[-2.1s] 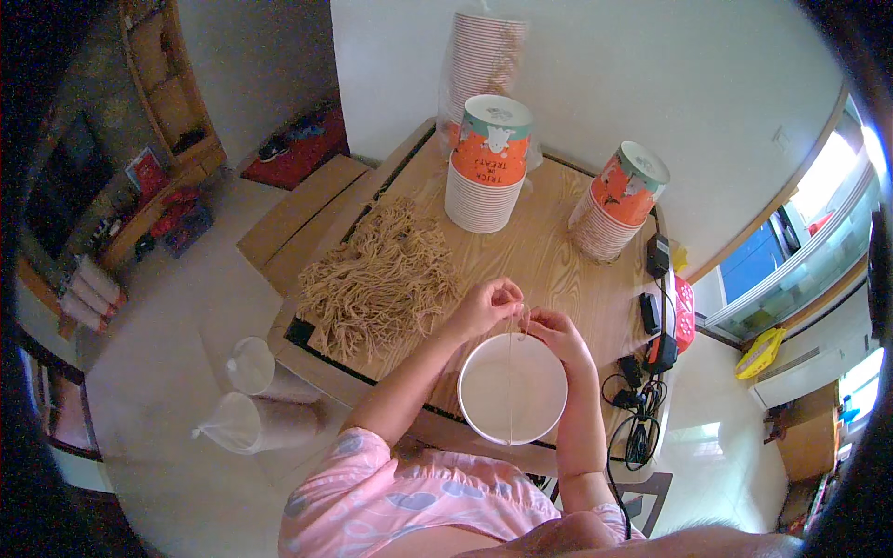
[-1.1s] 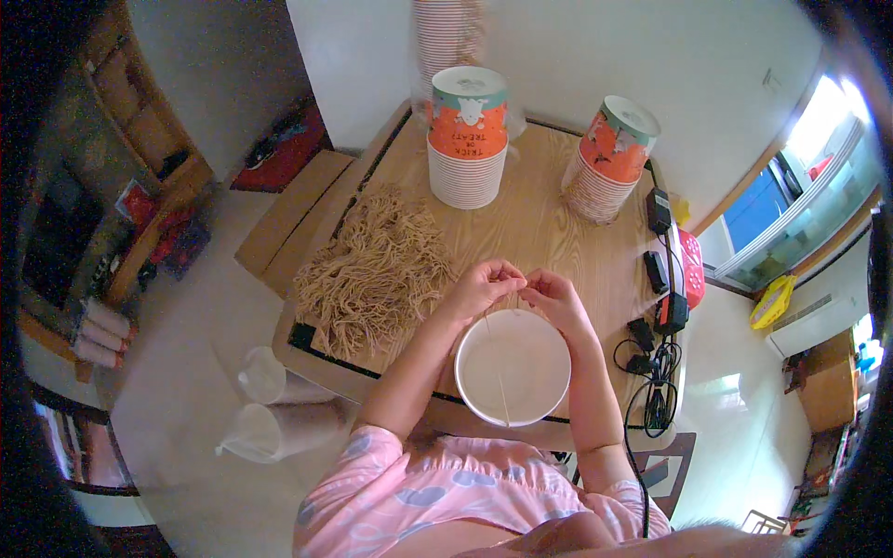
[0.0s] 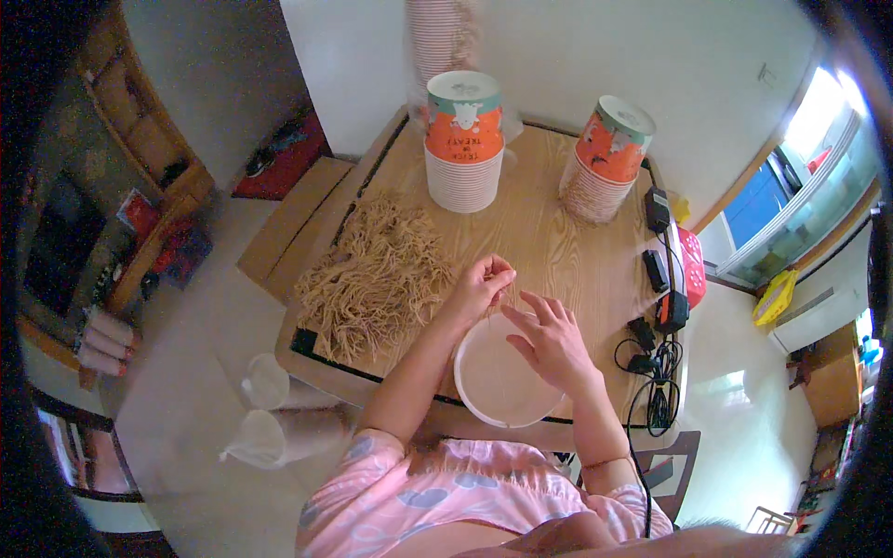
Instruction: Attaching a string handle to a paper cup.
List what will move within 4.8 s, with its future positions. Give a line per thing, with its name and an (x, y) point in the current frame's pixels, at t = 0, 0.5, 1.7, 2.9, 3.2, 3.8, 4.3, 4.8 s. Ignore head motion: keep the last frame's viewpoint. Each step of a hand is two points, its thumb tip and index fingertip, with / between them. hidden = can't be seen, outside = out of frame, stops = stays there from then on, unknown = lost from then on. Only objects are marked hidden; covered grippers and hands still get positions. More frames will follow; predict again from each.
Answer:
tan twine string: (501, 307) (507, 305) (496, 329) (512, 296) (517, 296) (516, 299) (504, 311) (506, 323)
right hand: (516, 342)/(513, 304) (520, 321)/(526, 290) (530, 283)/(527, 289) (518, 303)/(522, 296) (531, 295)/(531, 289) (529, 294)/(528, 288) (519, 292)/(520, 282) (521, 296)/(516, 295)

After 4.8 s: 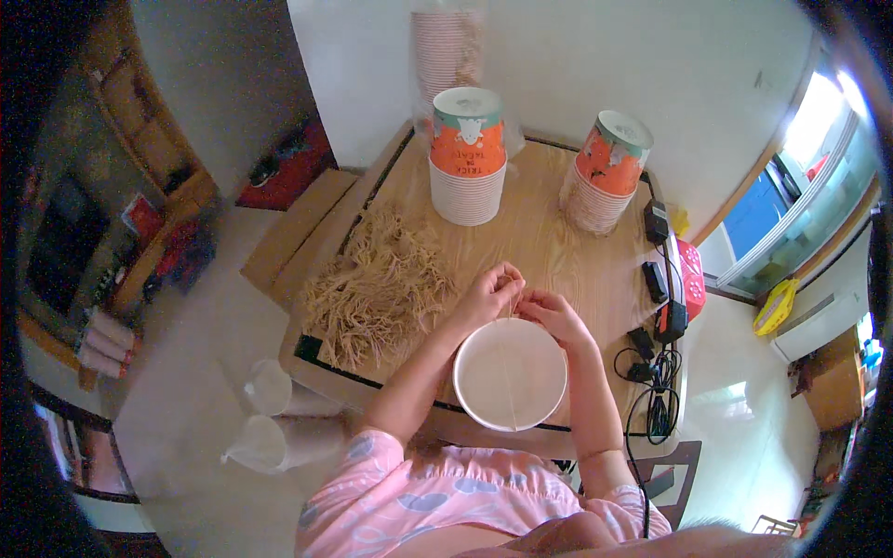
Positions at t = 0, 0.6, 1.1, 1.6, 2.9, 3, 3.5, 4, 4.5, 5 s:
tan twine string: (508, 332) (504, 338) (504, 339) (505, 336) (510, 309) (510, 310) (503, 331) (497, 335) (492, 336) (508, 312)
left hand: (521, 283)/(519, 284) (518, 283)/(517, 284) (518, 283)/(516, 283) (517, 281)/(515, 283) (515, 294)/(511, 294) (516, 293)/(512, 294) (515, 295)/(512, 296) (513, 282)/(511, 282) (516, 280)/(511, 278) (508, 296)/(507, 289)

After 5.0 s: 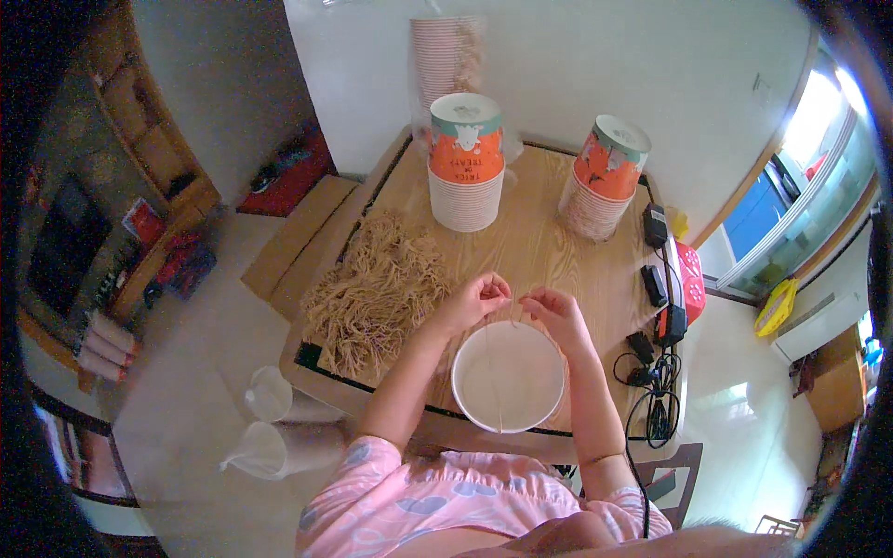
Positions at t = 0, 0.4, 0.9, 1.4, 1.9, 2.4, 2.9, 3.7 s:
tan twine string: (508, 318) (495, 327) (490, 334) (500, 316) (502, 312) (499, 313) (498, 309) (494, 321)
right hand: (527, 302)/(524, 305) (525, 305)/(525, 297) (526, 301)/(527, 296) (519, 329)/(516, 317) (515, 342)/(510, 316) (514, 338)/(510, 313) (516, 336)/(511, 308) (516, 307)/(518, 299)

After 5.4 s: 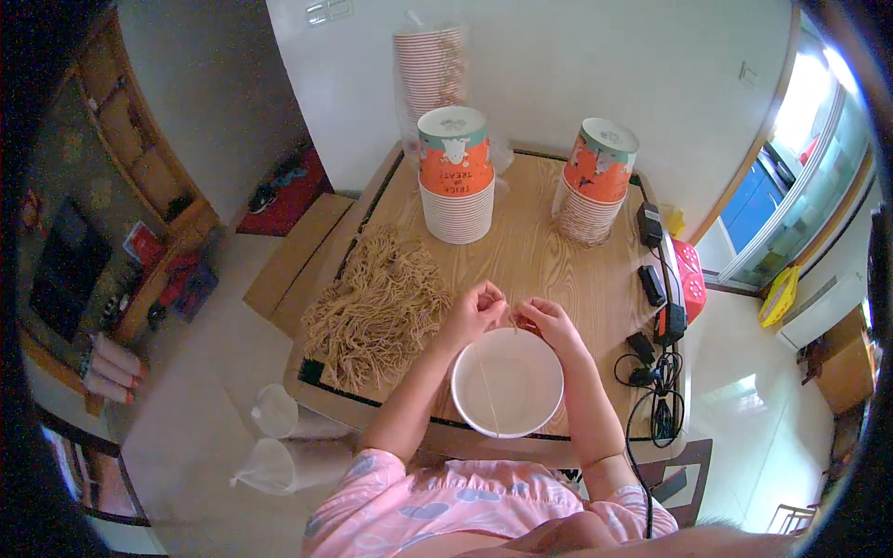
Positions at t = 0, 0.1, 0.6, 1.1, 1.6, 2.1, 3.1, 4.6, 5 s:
large paper cup with white interior: (507, 382) (505, 381) (507, 387) (510, 392) (520, 398) (521, 395) (525, 390) (537, 385) (539, 392)
tan twine string: (484, 357) (499, 331) (515, 329) (517, 333) (501, 329) (521, 341) (542, 360) (526, 332) (515, 332)
left hand: (503, 304)/(499, 304) (502, 300)/(498, 300) (496, 299)/(499, 291) (519, 323)/(519, 322) (500, 329)/(499, 331) (511, 335)/(509, 331) (526, 333)/(528, 331) (520, 322)/(523, 325) (516, 333)/(519, 340)
right hand: (519, 305)/(516, 312) (515, 311)/(513, 319) (521, 305)/(517, 309) (518, 322)/(520, 316) (517, 390)/(512, 356) (535, 355)/(527, 350) (537, 327)/(534, 324) (545, 324)/(534, 316) (528, 338)/(522, 325)

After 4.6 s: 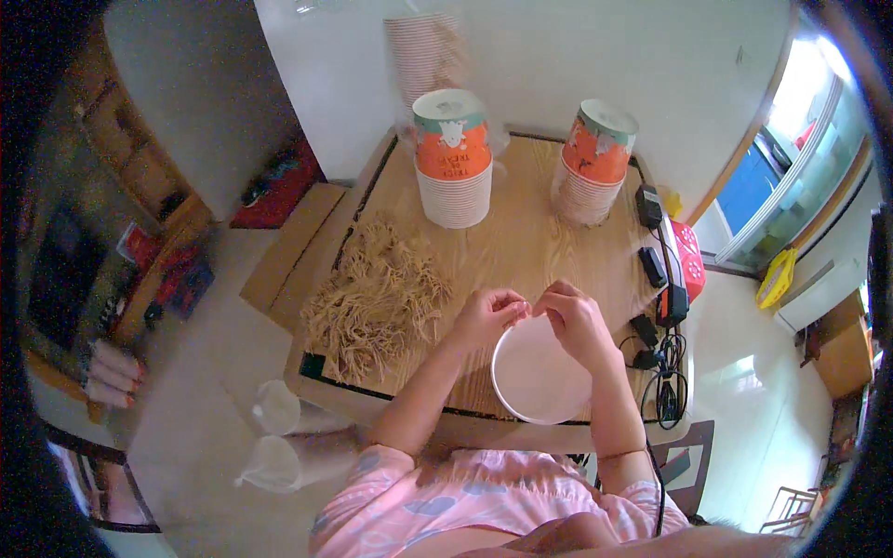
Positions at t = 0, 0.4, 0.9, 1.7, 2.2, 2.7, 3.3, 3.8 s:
tan twine string: (532, 315) (520, 316) (517, 320) stops
left hand: (525, 306)/(527, 308) (522, 318)/(525, 324) (508, 322)/(510, 320) (495, 334)/(488, 319) (500, 326)/(493, 326) (495, 325)/(509, 307) (511, 322)/(521, 303) (509, 320)/(511, 302)
right hand: (551, 307)/(540, 299) (535, 321)/(527, 309) (526, 332)/(523, 313) (529, 325)/(533, 324) stops

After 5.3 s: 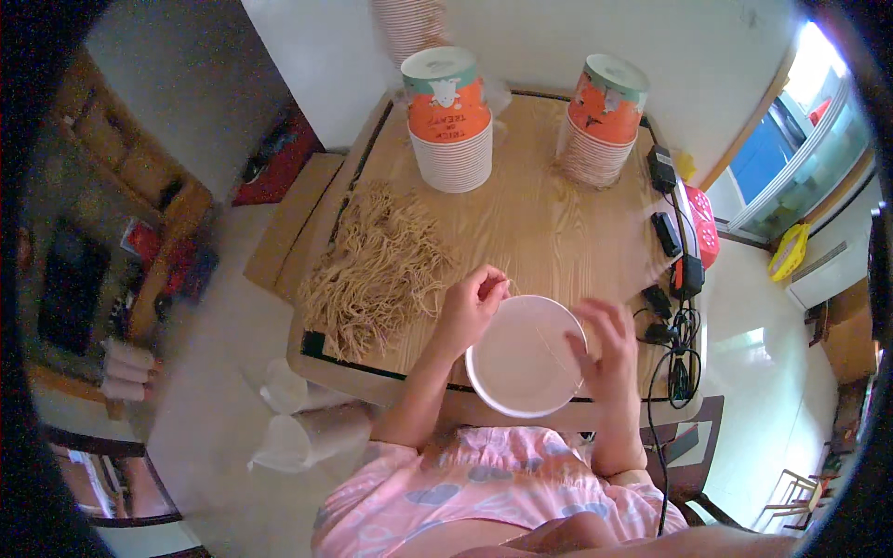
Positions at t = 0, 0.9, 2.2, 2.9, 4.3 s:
large paper cup with white interior: (526, 356) (536, 393) (533, 381) stops
tan twine string: (509, 285) (539, 316) (560, 313) (539, 311) (525, 335)
left hand: (503, 281)/(502, 281) (530, 314)/(527, 311) (555, 316)/(550, 313) (538, 312)/(538, 308) (522, 299)/(522, 299)
right hand: (567, 336)/(574, 312) (566, 361)/(556, 345) (573, 307)/(573, 300) (538, 338)/(533, 316) (541, 328)/(537, 315)

